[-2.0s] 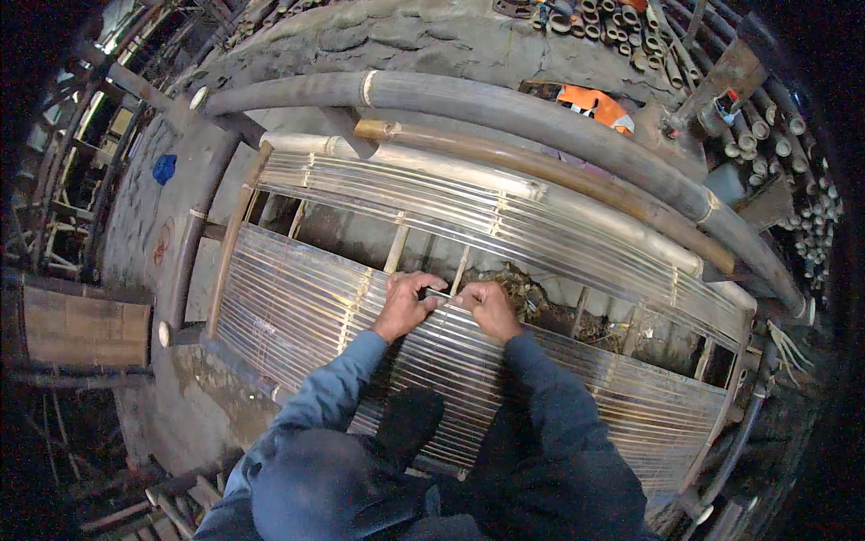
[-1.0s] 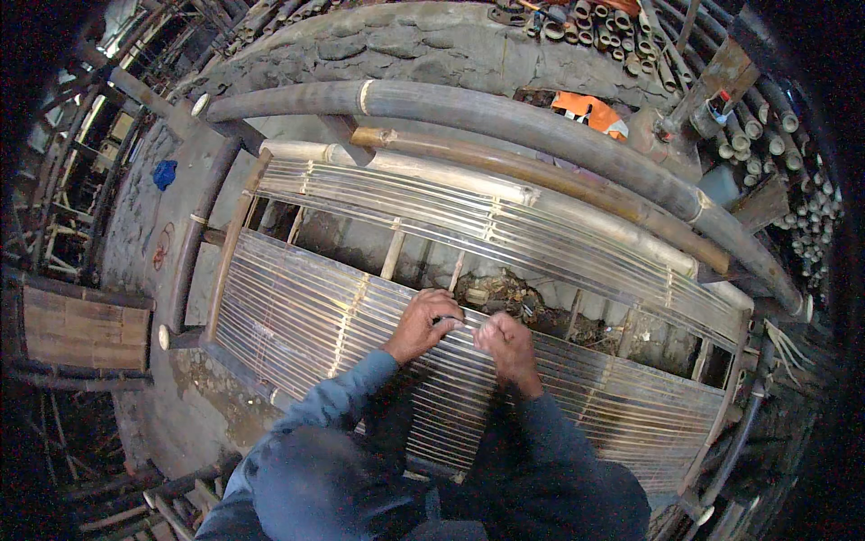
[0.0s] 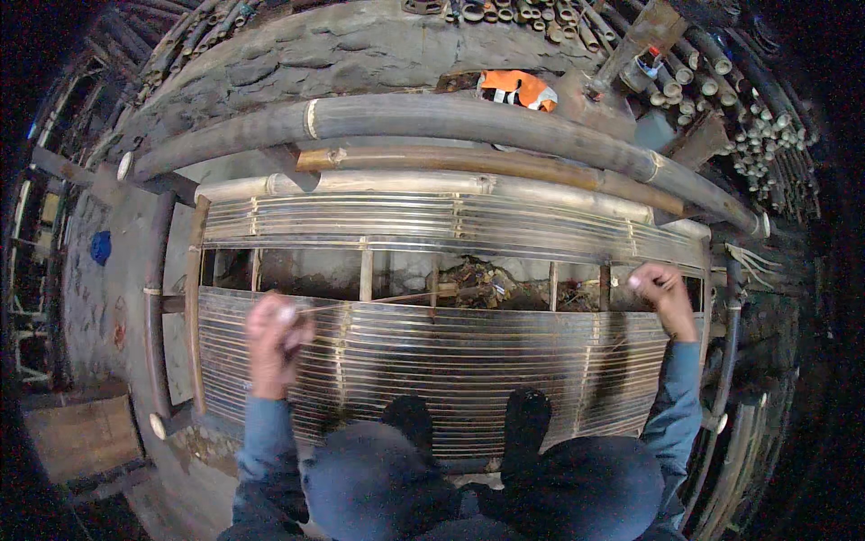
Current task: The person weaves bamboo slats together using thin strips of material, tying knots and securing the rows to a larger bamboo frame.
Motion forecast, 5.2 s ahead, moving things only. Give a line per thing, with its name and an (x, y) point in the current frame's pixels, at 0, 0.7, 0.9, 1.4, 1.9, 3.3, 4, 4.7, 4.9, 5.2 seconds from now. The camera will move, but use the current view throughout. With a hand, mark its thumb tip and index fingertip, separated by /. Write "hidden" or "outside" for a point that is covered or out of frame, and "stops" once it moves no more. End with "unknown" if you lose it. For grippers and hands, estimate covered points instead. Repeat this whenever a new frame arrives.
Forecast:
thin reddish binding strip: hidden hidden hidden (665, 320) (674, 333) (722, 389) (681, 331) (643, 287) (658, 295) (664, 303)
left hand: (284, 308)/(282, 317) (160, 403)/(154, 399) (291, 207)/(284, 194) (644, 332)/(648, 305) (640, 321)/(642, 290) (619, 306)/(613, 303) (647, 311)/(644, 307) (633, 295)/(628, 294) (645, 296)/(646, 298) (661, 304)/(662, 305)
right hand: (627, 285)/(628, 288) (691, 341)/(690, 341) (681, 347)/(686, 345) (664, 325)/(665, 324) (695, 341)/(692, 347) (743, 408)/(742, 401) (704, 338)/(702, 324) (655, 292)/(656, 291) (668, 299)/(666, 298) (672, 312)/(665, 299)

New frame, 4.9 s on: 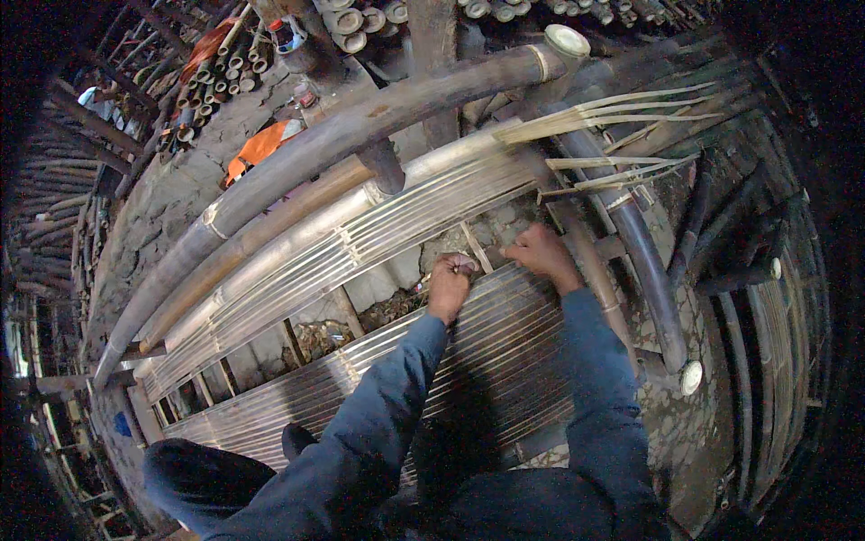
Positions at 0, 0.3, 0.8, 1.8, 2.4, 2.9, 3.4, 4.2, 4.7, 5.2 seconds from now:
thin reddish binding strip: (487, 256) (483, 269) (572, 275) (650, 386) (543, 319) (510, 285) (481, 258) (516, 296) (560, 413) hidden
left hand: (467, 270)/(474, 268) (481, 273)/(488, 271) (470, 265)/(476, 257) (531, 294)/(521, 274) (470, 275)/(462, 269) (464, 268)/(456, 270) (468, 266)/(460, 258) (521, 284)/(529, 277) (498, 369)/(503, 359) (192, 323)/(189, 311)
right hand: (499, 256)/(502, 253) (495, 278)/(482, 264) (683, 302)/(678, 299) (747, 461)/(747, 449) (600, 352)/(596, 340) (551, 302)/(548, 289) (490, 244)/(493, 237) (513, 291)/(505, 255) (684, 474)/(680, 471) (394, 376)/(399, 369)

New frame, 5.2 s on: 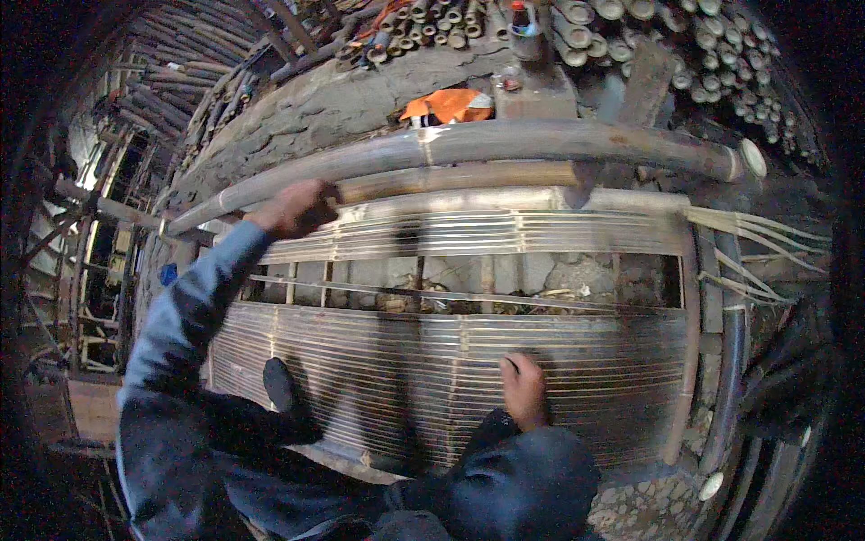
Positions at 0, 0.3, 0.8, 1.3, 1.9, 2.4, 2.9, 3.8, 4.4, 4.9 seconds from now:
thin reddish binding strip: hidden hidden hidden hidden (451, 374) (447, 379) (442, 311) (406, 314) (522, 387) (496, 424)
left hand: (337, 221)/(339, 209) (270, 303)/(271, 293) (369, 334)/(379, 322) (347, 320)/(354, 315) (414, 316)/(412, 317) (412, 315)/(413, 315) (431, 311)/(432, 307) (404, 307)/(409, 310) (408, 305)/(416, 297) (409, 306)/(419, 298)
right hand: (501, 364)/(506, 360) (428, 349)/(441, 340) (462, 355)/(468, 349) (457, 484)/(482, 484) (532, 471)/(525, 475) (487, 410)/(487, 399) (457, 303)/(460, 302) (411, 323)/(414, 308) (726, 524)/(732, 504) outside

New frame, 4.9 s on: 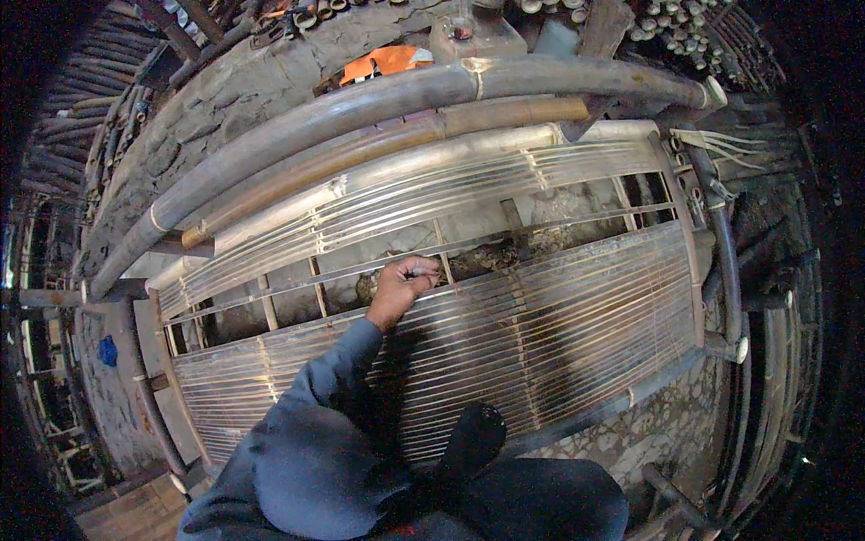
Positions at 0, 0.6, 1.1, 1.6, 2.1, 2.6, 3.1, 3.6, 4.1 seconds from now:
long thin bamboo slat: (462, 245) (462, 245) (462, 245) (462, 245) (462, 245) (462, 245) (463, 252) (464, 257) (465, 262)
thin reddish binding strip: (554, 368) (448, 280) (488, 324) (596, 331) (562, 375) (450, 287) (520, 343) (533, 335) (459, 263)
left hand: (431, 278)/(437, 266) (424, 275)/(433, 265) (421, 276)/(431, 265) (418, 276)/(428, 266) (436, 286)/(437, 285) (438, 286)/(433, 285) (498, 331)/(498, 311) (459, 276)/(457, 264) (434, 261)/(436, 262)
right hand: (714, 495)/(714, 496) (466, 291)/(473, 284) (558, 362)/(553, 362) (748, 361)/(749, 356) (692, 437)/(699, 432) (465, 294)/(475, 288) (542, 352)/(536, 348) (593, 360)/(589, 365) (503, 253)/(499, 250)

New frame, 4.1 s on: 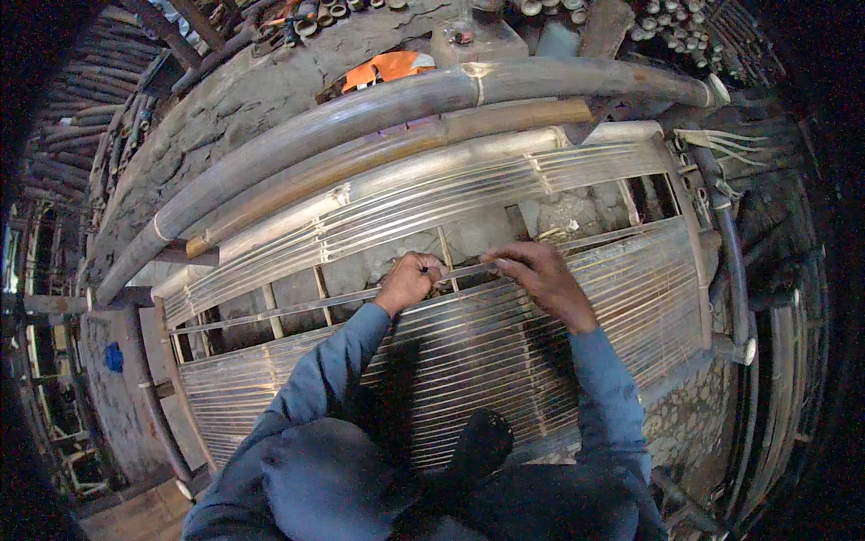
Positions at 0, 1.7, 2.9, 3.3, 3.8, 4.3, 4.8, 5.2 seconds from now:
long thin bamboo slat: (468, 270) (459, 265) (315, 297) stops
thin reddish binding strip: (462, 270) (560, 381) (367, 351) (397, 336) (381, 310) (421, 369) (383, 391) (362, 361)
left hand: (437, 269)/(439, 270) (435, 284)/(440, 261) (349, 347)/(344, 326) (337, 327)/(333, 327) (329, 322)/(328, 320) (344, 337)/(363, 333) (390, 418)/(396, 418) (213, 479)/(212, 480)
right hand: (506, 260)/(503, 258) (709, 459)/(706, 457) (382, 357)/(382, 365) (475, 340)/(475, 341) (469, 269)/(466, 252) (529, 397)/(531, 396) (366, 346)/(364, 350) (442, 333)/(448, 340)

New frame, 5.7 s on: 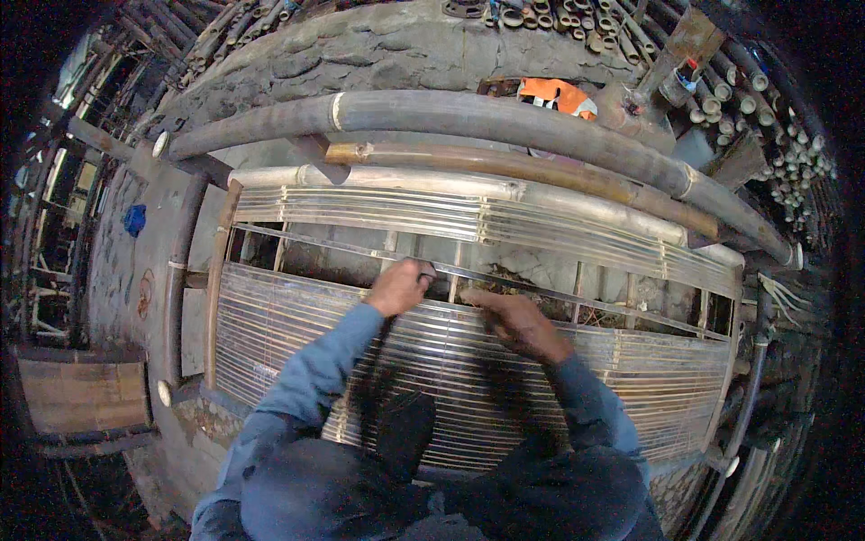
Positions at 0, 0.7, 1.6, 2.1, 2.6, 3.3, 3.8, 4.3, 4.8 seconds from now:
thin reddish binding strip: (453, 288) (452, 297) (463, 304) (579, 351) (616, 428) (519, 379) (531, 308) (458, 277) (444, 265)
left hand: (421, 283)/(431, 275) (440, 300)/(449, 285) (467, 298)/(462, 302) (440, 273)/(435, 286) (478, 315)/(475, 300) (517, 416)/(511, 410) (446, 265)/(441, 259) (437, 276)/(442, 269) (445, 262)/(447, 264)
right hand: (484, 308)/(477, 300) (462, 302)/(459, 292) (468, 311)/(457, 296) (715, 410)/(712, 397) (760, 492)/(754, 494) (547, 355)/(544, 351) (602, 335)/(592, 343) (474, 276)/(478, 273) (473, 277)/(479, 275)

